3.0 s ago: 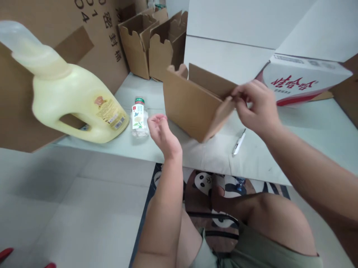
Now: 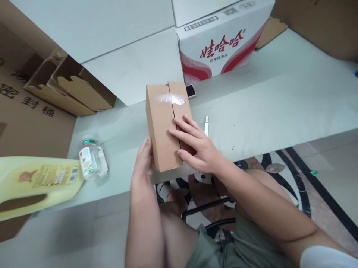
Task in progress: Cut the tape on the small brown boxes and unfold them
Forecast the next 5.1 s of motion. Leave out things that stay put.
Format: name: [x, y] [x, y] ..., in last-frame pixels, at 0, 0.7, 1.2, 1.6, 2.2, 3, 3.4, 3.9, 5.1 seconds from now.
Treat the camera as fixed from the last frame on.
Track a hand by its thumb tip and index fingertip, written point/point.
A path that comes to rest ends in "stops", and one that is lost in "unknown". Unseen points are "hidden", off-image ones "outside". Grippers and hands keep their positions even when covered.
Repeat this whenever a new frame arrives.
small brown cardboard box: [169, 125] [165, 141] [181, 139] [195, 146] [192, 146] [177, 132] [175, 127] [177, 122] [167, 130]
white utility knife: [206, 127] [207, 130] [239, 113] [206, 142] [190, 154] [217, 123] [214, 117] stops
left hand: [151, 136]/[159, 134] [147, 143]/[152, 132] [164, 151]/[172, 133] [186, 157]/[190, 136] [183, 159]/[188, 138] [155, 145]/[155, 132] [148, 141]/[144, 135] [157, 141]/[149, 133] [131, 136]/[137, 133]
right hand: [179, 150]/[168, 133] [194, 132]/[191, 135] [240, 110]/[224, 107] [197, 134]/[193, 128] [190, 140]/[186, 136] [216, 131]/[210, 114] [208, 138]/[203, 128] [202, 132]/[210, 125] [215, 121]/[214, 119]

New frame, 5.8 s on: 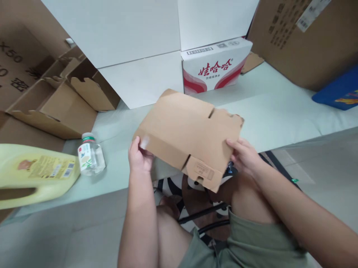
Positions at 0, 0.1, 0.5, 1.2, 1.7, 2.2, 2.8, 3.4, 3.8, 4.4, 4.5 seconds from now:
small brown cardboard box: [189, 138] [204, 136] [315, 89] [255, 61] stops
small brown cardboard box: [56, 112] [56, 112] [56, 112] [56, 112] [56, 112] [56, 112] [67, 101] [182, 146] [189, 142] [208, 141] [209, 140]
white utility knife: [210, 116] [210, 116] [210, 116] [210, 116] [188, 126] [62, 124] [44, 106] [192, 129] [237, 104] outside outside
left hand: [136, 135]/[140, 133] [138, 135]/[141, 133] [146, 136]/[153, 131] [150, 135]/[159, 131] [121, 144]/[135, 140] [90, 154]/[100, 149] [67, 171]/[82, 167] [117, 152]/[139, 134] [144, 142]/[165, 139] [199, 142]/[185, 135] [203, 140]/[183, 130]
right hand: [224, 141]/[224, 143] [240, 143]/[241, 147] [334, 110]/[333, 125] [225, 122]/[224, 117] [207, 131]/[205, 128] [97, 125]/[104, 128] [79, 109]/[78, 108] [204, 125]/[203, 124] [212, 120]/[212, 117] [248, 121]/[243, 119] [256, 120]/[249, 122]

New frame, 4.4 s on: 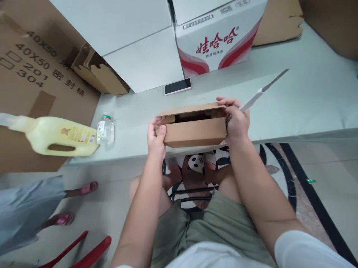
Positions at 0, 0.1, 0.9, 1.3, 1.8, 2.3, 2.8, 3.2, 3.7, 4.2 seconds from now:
small brown cardboard box: [193, 127] [194, 125] [172, 104] [188, 104] [204, 113] [200, 115] [203, 115] stops
white utility knife: [259, 95] [268, 95] [239, 105] [285, 94] [263, 93] [288, 76] [270, 91] [267, 116] [232, 136] [242, 135]
left hand: [164, 125]/[161, 118] [169, 123]/[159, 114] [157, 122]/[161, 124] [167, 122]/[177, 121] [193, 130]/[189, 124] [206, 134]/[208, 126] [212, 134]/[210, 129] [214, 132]/[211, 130] stops
right hand: [223, 108]/[218, 105] [231, 107]/[223, 109] [210, 114]/[202, 105] [234, 108]/[216, 100] [228, 119]/[219, 110] [263, 87]/[256, 91] [250, 99]/[252, 91] [243, 115]/[235, 121] [215, 138]/[214, 140] [214, 140]/[220, 141]

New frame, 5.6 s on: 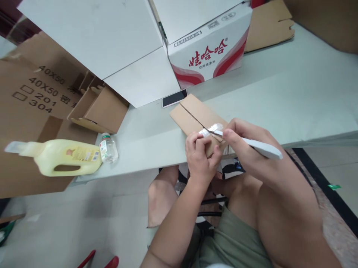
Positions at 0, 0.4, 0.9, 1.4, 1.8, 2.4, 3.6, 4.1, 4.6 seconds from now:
small brown cardboard box: [200, 124] [201, 124] [175, 136] [171, 137] [173, 134] [178, 154] [162, 148] [164, 166] outside
white utility knife: [252, 144] [280, 142] [227, 125] [223, 126] stops
left hand: [217, 144]/[211, 142] [215, 145]/[209, 143] [158, 160]/[142, 158] [151, 163]/[153, 159] [157, 160]/[158, 162] [158, 165]/[147, 156] [129, 169]/[134, 160] unknown
right hand: [221, 131]/[231, 146] [243, 124]/[246, 143] [218, 138]/[223, 119] [194, 156]/[189, 133] [192, 146]/[190, 132] [214, 139]/[219, 143] [196, 141]/[199, 145] [192, 181]/[199, 187] [288, 73]/[289, 74]

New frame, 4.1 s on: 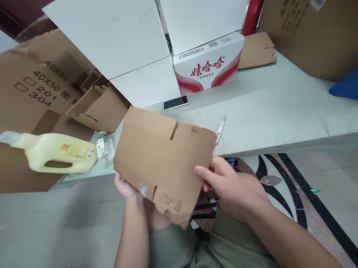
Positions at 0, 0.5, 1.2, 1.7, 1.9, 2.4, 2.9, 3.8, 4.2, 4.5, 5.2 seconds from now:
small brown cardboard box: [164, 164] [320, 32] [250, 56] stops
small brown cardboard box: [100, 110] [100, 110] [100, 110] [100, 110] [100, 110] [100, 110] [100, 110] [103, 109] [149, 122] [168, 137] [175, 145]
white utility knife: [220, 130] [220, 130] [220, 130] [220, 130] [220, 130] [220, 130] [188, 120] [98, 110] [143, 121] [180, 123] [198, 132]
right hand: [195, 170]/[201, 177] [272, 86]/[273, 87] [233, 131]/[231, 127] [234, 132]/[230, 128] [234, 132]/[231, 128] [225, 130]/[227, 126] [184, 124]/[184, 123] [103, 113]/[100, 110] [131, 122]/[137, 120] [169, 124]/[166, 124] [183, 132]/[182, 125]

